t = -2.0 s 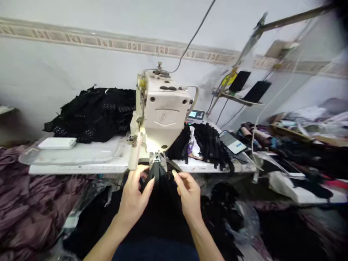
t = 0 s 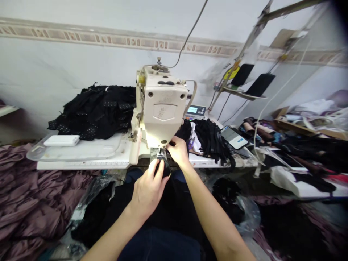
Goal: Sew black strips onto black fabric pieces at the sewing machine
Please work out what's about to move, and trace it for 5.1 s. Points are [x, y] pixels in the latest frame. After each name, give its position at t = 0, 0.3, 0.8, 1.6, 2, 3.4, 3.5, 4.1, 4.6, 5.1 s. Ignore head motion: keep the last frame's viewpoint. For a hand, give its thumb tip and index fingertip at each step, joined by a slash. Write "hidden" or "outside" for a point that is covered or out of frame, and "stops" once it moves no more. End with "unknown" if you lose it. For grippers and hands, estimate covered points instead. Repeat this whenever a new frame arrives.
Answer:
black fabric piece: [166, 196] [162, 192] [149, 174] [164, 214] [162, 206] [166, 195] [166, 197] [159, 191] [199, 194] hidden
black fabric piece: hidden hidden hidden hidden hidden hidden hidden hidden [153, 203] [164, 205]
narrow black strip: [167, 152] [169, 157] [172, 165] [162, 196] [168, 179] [169, 165] [169, 166] [169, 199] [211, 196] hidden
left hand: [165, 175]/[165, 161] [153, 182]/[159, 169] [125, 178]/[127, 176] [164, 209]/[167, 207] [159, 194]/[162, 194] [167, 175]/[168, 163] [167, 174]/[168, 162] [151, 180]/[157, 173] [172, 240]/[168, 239] [181, 209]/[185, 206]
right hand: [164, 143]/[162, 142] [169, 148]/[169, 152] [167, 176]/[171, 175] [161, 190]/[160, 190] [164, 179]/[165, 181] [172, 164]/[166, 163] [172, 165]/[165, 165] [160, 224]/[161, 220] [224, 202]/[228, 212] [191, 214]/[188, 207]

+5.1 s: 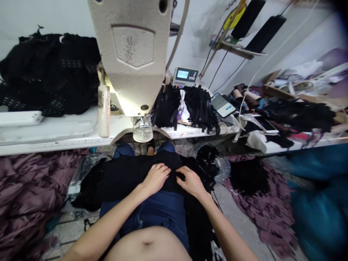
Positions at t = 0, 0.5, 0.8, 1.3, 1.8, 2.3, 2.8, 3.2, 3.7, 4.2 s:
black fabric piece: [152, 174] [157, 176] [178, 176] [150, 184] [150, 181] [148, 171] [150, 175] [150, 174] [151, 169] [141, 157]
left hand: [168, 175]/[172, 172] [173, 169]/[172, 167] [199, 213]/[191, 165] [153, 173]/[152, 176] [153, 170]/[147, 181] [139, 148]/[144, 139] [149, 153]/[151, 143] [150, 151]/[154, 137] [152, 145]/[150, 131] [178, 164]/[176, 155]
right hand: [177, 177]/[174, 172] [181, 167]/[178, 163] [203, 149]/[201, 148] [148, 162]/[152, 163] [144, 157]/[157, 162] [141, 126]/[147, 131] [150, 141]/[144, 133] [156, 143]/[156, 152] [156, 149]/[161, 153] [173, 170]/[173, 170]

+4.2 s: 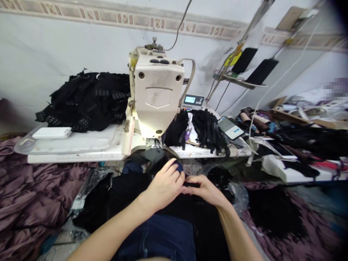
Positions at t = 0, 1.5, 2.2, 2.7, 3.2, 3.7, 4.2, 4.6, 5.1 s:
black fabric piece: [152, 174] [168, 204] [160, 194] [158, 189] [159, 191] [162, 183] [156, 177] stops
left hand: [187, 185]/[185, 176] [168, 183]/[166, 188] [153, 183]/[148, 191] [149, 169]/[151, 162] [156, 168]/[161, 155] [152, 168]/[158, 154] [145, 183]/[156, 175] unknown
right hand: [182, 191]/[182, 191] [166, 178]/[165, 177] [166, 157]/[168, 162] [160, 153]/[163, 157] [163, 146]/[162, 149] [170, 182]/[176, 188] [207, 141]/[205, 142] [207, 122]/[205, 120] [194, 121]/[193, 121]

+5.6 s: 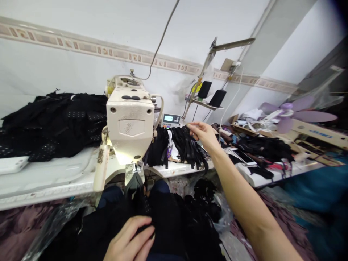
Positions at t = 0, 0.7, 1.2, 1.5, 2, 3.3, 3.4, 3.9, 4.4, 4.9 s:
black fabric piece: [136, 207] [136, 207] [139, 218] [137, 221] [140, 221] [137, 219] [134, 221] [131, 224] [138, 225] [143, 220]
narrow black strip: [191, 141] [155, 222] [141, 223] [140, 207] [139, 182] [134, 192] [136, 188] [142, 189] [142, 180] [143, 165]
left hand: [149, 238]/[155, 230] [152, 253]/outside [137, 197]/[137, 182] [137, 198]/[140, 186] [134, 196]/[141, 185] [125, 195]/[126, 180] [124, 192]/[120, 183] [131, 196]/[128, 204] [134, 196]/[137, 200] [139, 196]/[140, 180]
right hand: [187, 124]/[188, 125] [157, 196]/[161, 198] [138, 252]/[143, 251] [138, 222]/[140, 225] [138, 173]/[143, 176] [152, 188]/[152, 190] [152, 189]/[151, 196] [134, 200]/[142, 188] [141, 172]/[142, 173] [140, 160]/[138, 160]

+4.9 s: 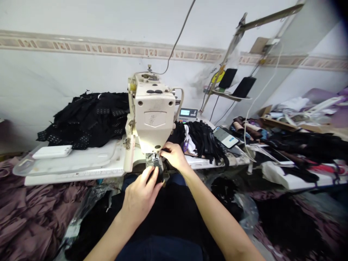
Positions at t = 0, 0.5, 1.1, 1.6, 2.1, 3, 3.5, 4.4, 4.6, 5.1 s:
black fabric piece: [163, 203] [161, 202] [155, 196] [157, 209] [161, 203] [173, 191] [167, 197] [167, 197] [162, 194] [158, 205]
narrow black strip: [162, 156] [163, 159] [174, 169] [176, 190] hidden hidden hidden hidden hidden hidden
narrow black strip: hidden hidden hidden hidden hidden hidden [198, 144] [179, 204] [175, 203] [162, 188]
left hand: [159, 181]/[160, 168] [157, 179]/[158, 166] [125, 203]/[123, 203] [149, 198]/[148, 206] [151, 186]/[158, 178] [151, 193]/[156, 180] [152, 212]/[161, 204] [179, 214]/[186, 229] [169, 210]/[171, 205] [159, 184]/[161, 175]
right hand: [158, 151]/[157, 151] [162, 150]/[163, 153] [176, 184]/[181, 183] [180, 194]/[180, 190] [157, 171]/[159, 175] [181, 150]/[182, 153] [201, 137]/[202, 139] [178, 191]/[179, 196] [173, 194]/[176, 200] [162, 196]/[166, 200]

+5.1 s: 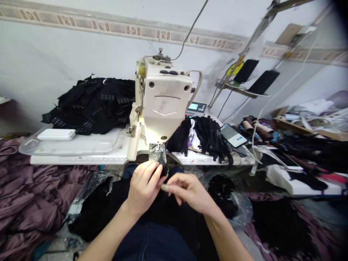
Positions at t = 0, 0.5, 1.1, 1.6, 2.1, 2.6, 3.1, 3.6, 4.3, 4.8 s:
black fabric piece: [162, 197] [160, 193] [164, 197] [161, 196] [151, 194] [160, 200] [160, 197] [168, 195] [154, 186] [150, 176]
narrow black strip: [164, 180] [160, 162] [163, 173] [162, 170] [157, 167] [168, 165] [163, 158] [165, 149] [168, 165] [172, 171]
left hand: [160, 175]/[163, 167] [153, 174]/[165, 165] [155, 169]/[167, 161] [153, 167]/[164, 157] [150, 167]/[147, 164] [156, 174]/[154, 176] [155, 170]/[157, 167] [162, 173]/[163, 160] [136, 182]/[137, 178] [126, 170]/[127, 166]
right hand: [163, 188]/[166, 192] [158, 156]/[161, 158] [167, 167]/[164, 176] [165, 163]/[164, 172] [160, 179]/[162, 186] [169, 168]/[169, 163] [165, 149]/[165, 151] [161, 141]/[160, 141] [168, 176]/[167, 171] [166, 186]/[172, 190]

